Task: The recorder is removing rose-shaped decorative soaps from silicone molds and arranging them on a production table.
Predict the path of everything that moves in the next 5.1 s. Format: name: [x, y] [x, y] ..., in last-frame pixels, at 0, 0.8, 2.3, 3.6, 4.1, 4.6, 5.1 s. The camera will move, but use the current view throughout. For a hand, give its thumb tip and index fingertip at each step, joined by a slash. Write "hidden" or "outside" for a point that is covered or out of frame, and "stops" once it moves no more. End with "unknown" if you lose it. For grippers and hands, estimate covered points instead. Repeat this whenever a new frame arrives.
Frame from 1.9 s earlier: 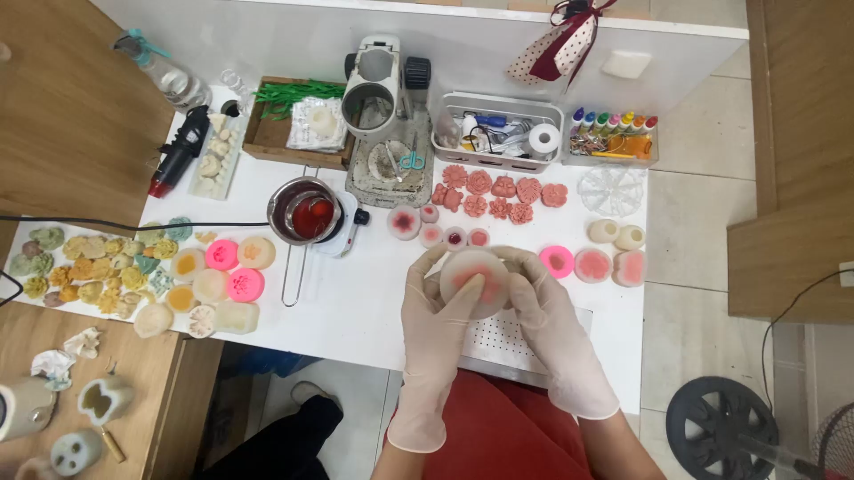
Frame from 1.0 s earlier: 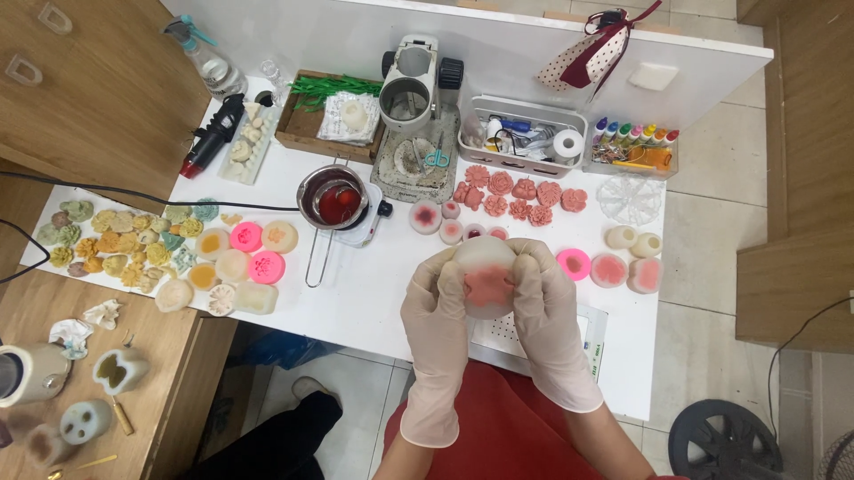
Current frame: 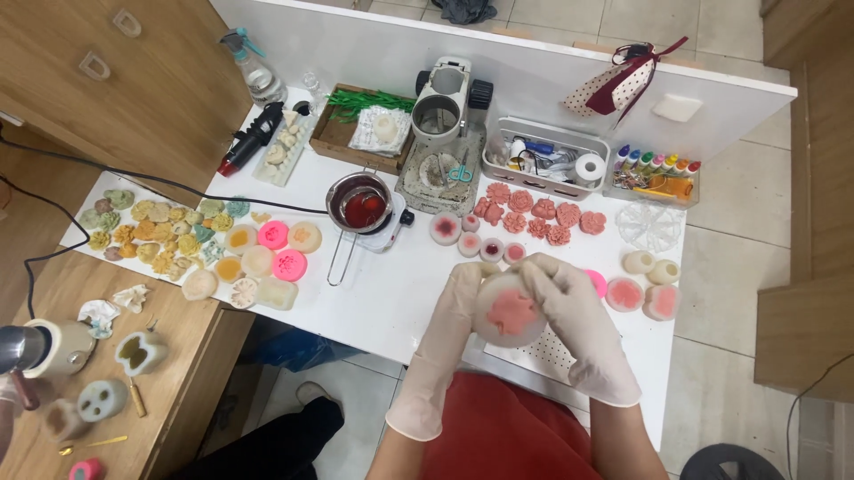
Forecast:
round translucent white silicone mold: [508, 309] [503, 312] [453, 311] [453, 295] [455, 297] [457, 289] [463, 272]
pink rose-shaped soap: [511, 312] [506, 312] [454, 319] [453, 300] [455, 303] [459, 296] [464, 275]
left hand: [468, 270]/[495, 276] [489, 297]/[486, 293] [407, 293]/[432, 294] [403, 283]/[433, 285] [405, 282]/[434, 286] [420, 272]/[436, 271] [424, 265]/[438, 253]
right hand: [525, 268]/[510, 276] [519, 289]/[507, 294] [490, 278]/[467, 287] [487, 291]/[467, 278] [491, 290]/[472, 278] [492, 287]/[468, 272] [502, 269]/[482, 256]

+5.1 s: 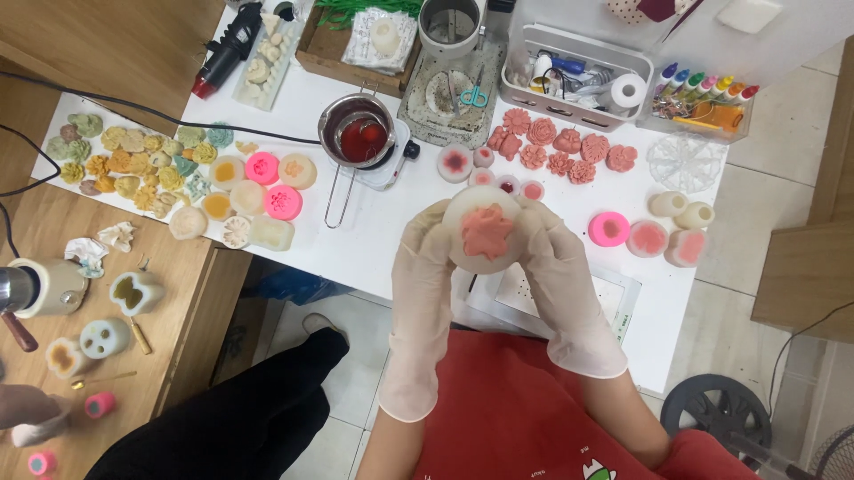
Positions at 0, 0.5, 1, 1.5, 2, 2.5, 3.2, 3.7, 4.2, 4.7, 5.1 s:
round translucent white silicone mold: [484, 228] [485, 256] [500, 270] [499, 273] [510, 279] [511, 284] [499, 267] [478, 249] [439, 244] [446, 248] [441, 251]
pink rose-shaped soap: [486, 232] [485, 268] [501, 282] [512, 290] [513, 296] [510, 303] [497, 279] [477, 256] [461, 260] [466, 289] [469, 294]
left hand: [440, 223]/[456, 205] [430, 248]/[463, 239] [444, 258]/[469, 240] [470, 265]/[487, 236] [482, 264]/[493, 249] [466, 257]/[486, 273] [461, 245]/[493, 240] [441, 234]/[477, 231] [415, 245]/[425, 232] [404, 253]/[450, 234] [406, 259]/[441, 236]
right hand: [530, 225]/[505, 206] [530, 256]/[511, 239] [539, 265]/[524, 246] [529, 251]/[521, 236] [534, 258]/[525, 249] [551, 251]/[522, 261] [527, 242]/[511, 243] [515, 228]/[507, 209] [461, 286]/[476, 247] [468, 314]/[502, 269] [465, 321]/[481, 264]

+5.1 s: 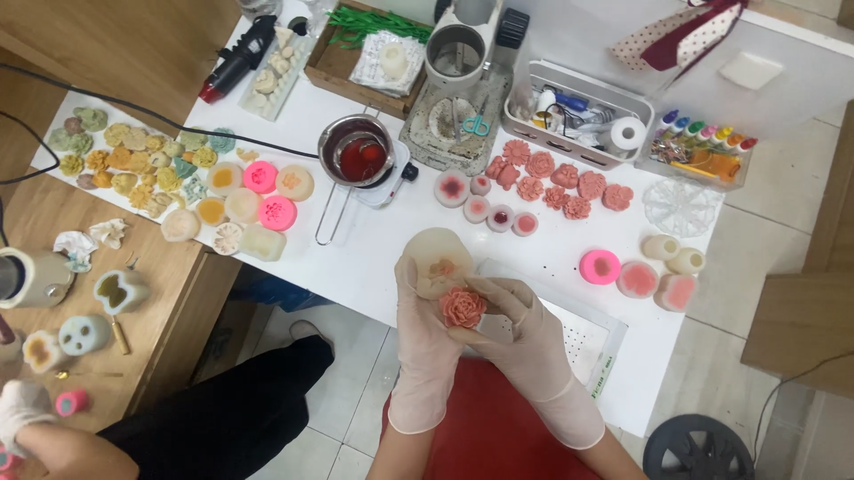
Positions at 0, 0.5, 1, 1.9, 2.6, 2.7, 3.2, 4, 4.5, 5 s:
round translucent white silicone mold: [438, 263] [461, 263] [460, 257] [439, 258] [383, 205] [363, 191] [321, 148] [315, 137] [337, 153] [340, 157]
pink rose-shaped soap: [462, 308] [562, 276] [610, 222] [601, 214] stops
left hand: [402, 268]/[438, 249] [428, 250]/[456, 237] [431, 240]/[454, 234] [415, 254]/[417, 245] [364, 197]/[361, 186] [343, 181]/[346, 173] [299, 148]/[313, 148] [311, 130]/[328, 134] [324, 142]/[338, 154] [333, 146]/[340, 155]
right hand: [456, 335]/[477, 279] [556, 290]/[562, 262] [595, 228]/[615, 212] [465, 267]/[465, 252] [390, 210]/[395, 205] [378, 197]/[383, 193] [377, 164]/[385, 170] [318, 141]/[326, 137] [317, 147]/[336, 150] [328, 149]/[345, 155]

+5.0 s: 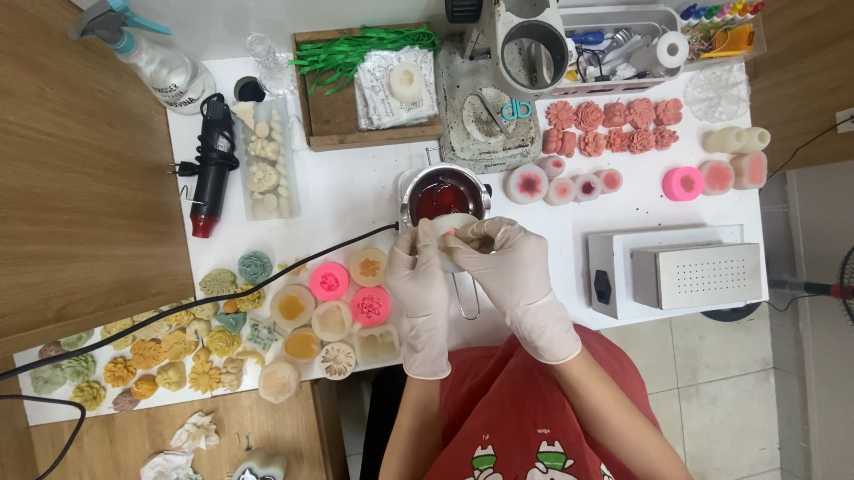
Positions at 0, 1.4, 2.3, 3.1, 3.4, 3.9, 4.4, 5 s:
round translucent white silicone mold: [452, 239] [422, 221] [410, 247] [395, 264] [397, 259] [411, 255] [421, 248] [425, 249]
left hand: [426, 228]/[431, 231] [401, 219]/[399, 203] [384, 244]/[385, 233] [380, 270]/[367, 242] [383, 263]/[370, 239] [384, 250]/[395, 240] [401, 242]/[398, 227] [404, 243]/[399, 229]
right hand: [451, 242]/[464, 235] [432, 231]/[427, 220] [419, 252]/[424, 242] [463, 214]/[463, 206] [465, 224]/[463, 209] [417, 266]/[415, 249] [423, 258]/[428, 247] [425, 259]/[432, 248]

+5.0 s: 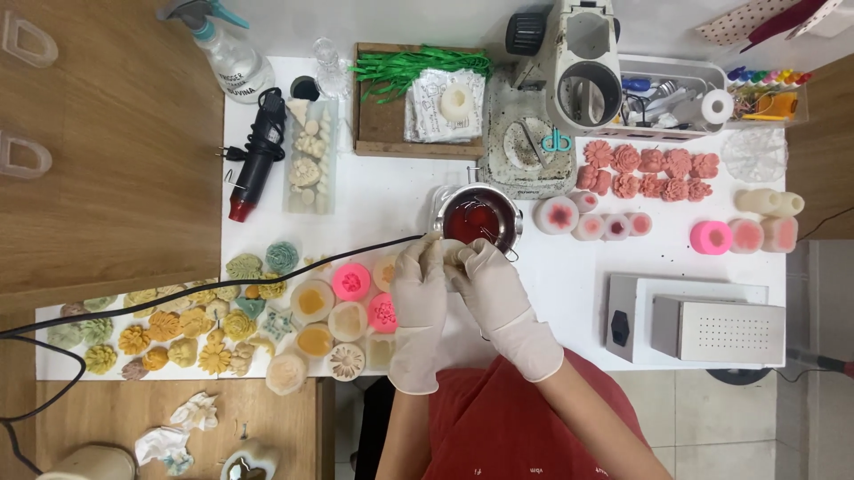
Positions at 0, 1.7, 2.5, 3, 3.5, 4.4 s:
round translucent white silicone mold: [452, 260] [487, 234] [507, 213] [519, 227] [501, 224] [494, 234]
right hand: [451, 269]/[459, 260] [514, 203]/[492, 215] [552, 190]/[522, 189] [561, 202]/[527, 205] [536, 208]/[515, 195] [526, 214]/[502, 203]

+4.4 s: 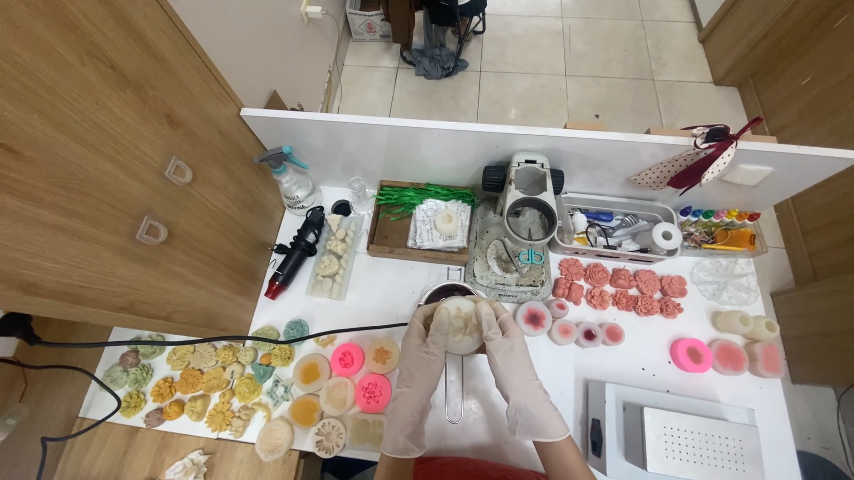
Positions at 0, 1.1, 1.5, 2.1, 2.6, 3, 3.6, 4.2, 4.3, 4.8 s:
round translucent white silicone mold: [460, 325] [447, 330] [446, 323] [445, 335] [448, 335] [450, 331] [449, 329] [449, 329] [449, 328] [447, 322]
left hand: [443, 314]/[446, 308] [426, 319]/[436, 319] [435, 322]/[426, 319] [417, 319]/[432, 331] [422, 315]/[434, 330] [419, 315]/[437, 330] [415, 313]/[437, 327] [423, 314]/[433, 328] [426, 314]/[431, 325] [437, 314]/[428, 325]
right hand: [484, 309]/[470, 301] [473, 313]/[459, 311] [450, 330]/[451, 317] [441, 344]/[443, 326] [449, 345]/[450, 330] [453, 349]/[453, 323] [454, 340]/[456, 317] [454, 331]/[455, 326] [450, 331]/[452, 325] [453, 322]/[453, 316]

